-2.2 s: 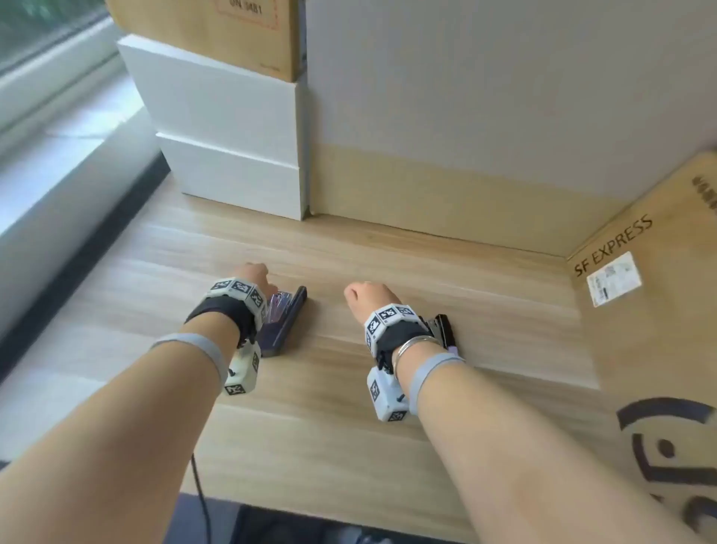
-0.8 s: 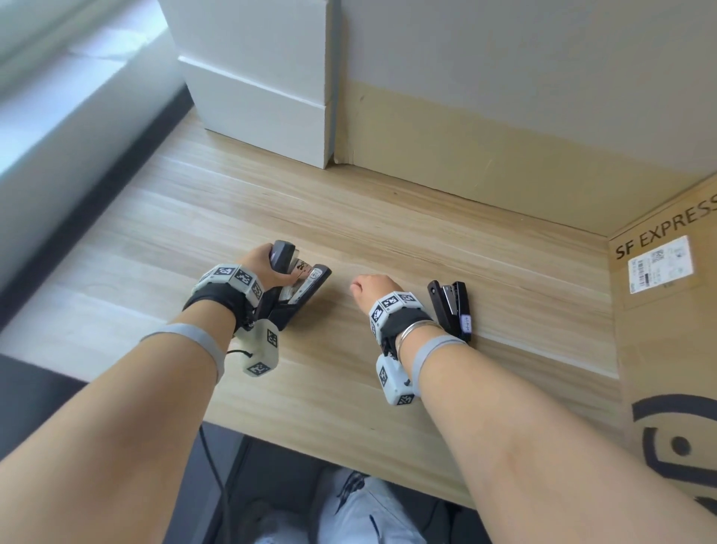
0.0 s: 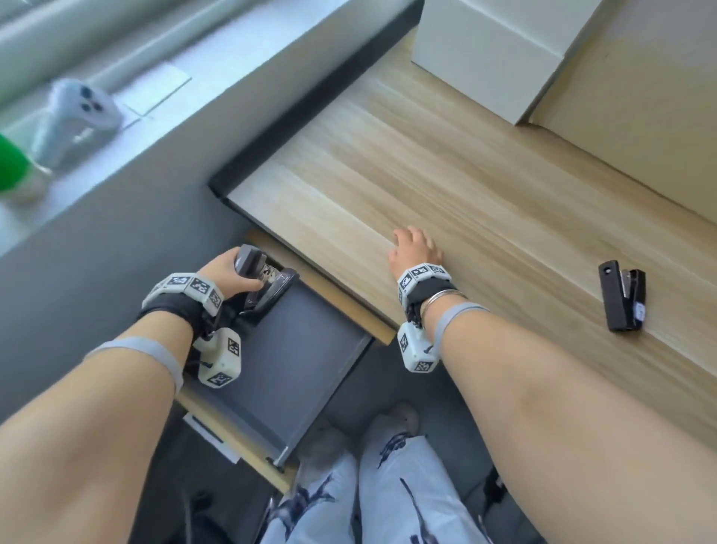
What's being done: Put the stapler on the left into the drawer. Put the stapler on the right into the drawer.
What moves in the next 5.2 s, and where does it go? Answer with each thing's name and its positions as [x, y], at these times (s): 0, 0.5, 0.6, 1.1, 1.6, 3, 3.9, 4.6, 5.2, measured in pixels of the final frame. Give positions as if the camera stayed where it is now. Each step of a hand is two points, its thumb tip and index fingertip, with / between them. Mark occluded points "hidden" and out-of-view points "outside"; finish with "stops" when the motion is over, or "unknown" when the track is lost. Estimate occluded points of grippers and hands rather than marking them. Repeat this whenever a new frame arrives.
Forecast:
large black stapler: [261, 285] [263, 309] [269, 311] [275, 316] [274, 314] hidden hidden [265, 327] [265, 327]
small black stapler: [622, 296] [622, 296] [622, 296] [622, 296] [622, 296] [617, 279] [368, 263] [275, 364] [260, 374]
left hand: [262, 285]/[253, 262] [262, 318]/[252, 308] [267, 318]/[256, 308] [273, 325]/[264, 309] [276, 320]/[263, 295] [462, 244]/[453, 243] [306, 265]/[306, 266] [232, 336]/[233, 339] [247, 385]/[250, 370]
right hand: [399, 250]/[398, 231] [390, 252]/[397, 222] [392, 252]/[399, 222] [389, 254]/[397, 223] [388, 253]/[395, 222] [605, 294]/[653, 275] [354, 285]/[382, 248] [323, 340]/[322, 317] [324, 355]/[317, 349]

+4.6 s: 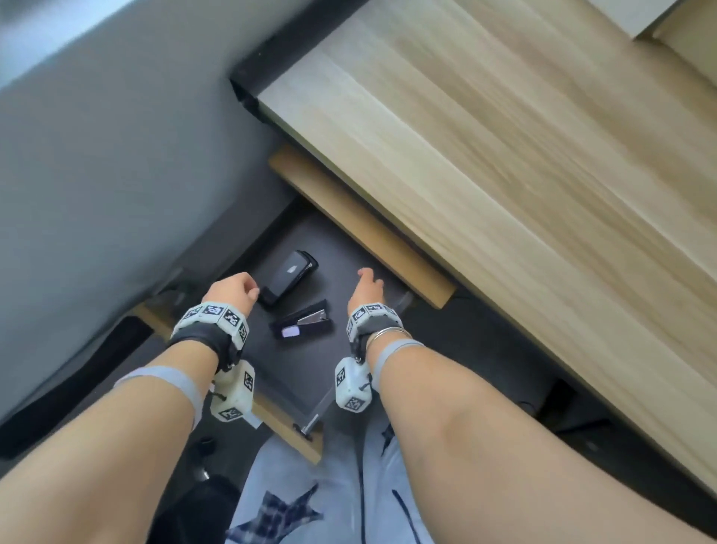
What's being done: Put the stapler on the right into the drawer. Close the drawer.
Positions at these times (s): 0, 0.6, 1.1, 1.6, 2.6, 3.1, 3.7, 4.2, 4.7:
small black stapler: [303, 322] [281, 330] [313, 333] [322, 306] [317, 301] [327, 302] [327, 312] stops
gray drawer with wooden front: [286, 314] [286, 314] [286, 314] [286, 314] [286, 314] [286, 314] [286, 314] [290, 306] [309, 277]
left hand: [251, 286]/[251, 290] [265, 342]/[266, 325] [287, 334]/[285, 325] [294, 318]/[298, 314] [298, 316]/[296, 312] [302, 306]/[309, 307] [218, 372]/[212, 365] [227, 406]/[228, 404] [274, 333]/[259, 346]
right hand: [362, 298]/[359, 270] [355, 313]/[345, 305] [365, 309]/[354, 302] [358, 305]/[352, 299] [339, 300]/[338, 273] [350, 295]/[350, 287] [400, 224]/[381, 227] [458, 224]/[456, 197] [485, 229]/[499, 193]

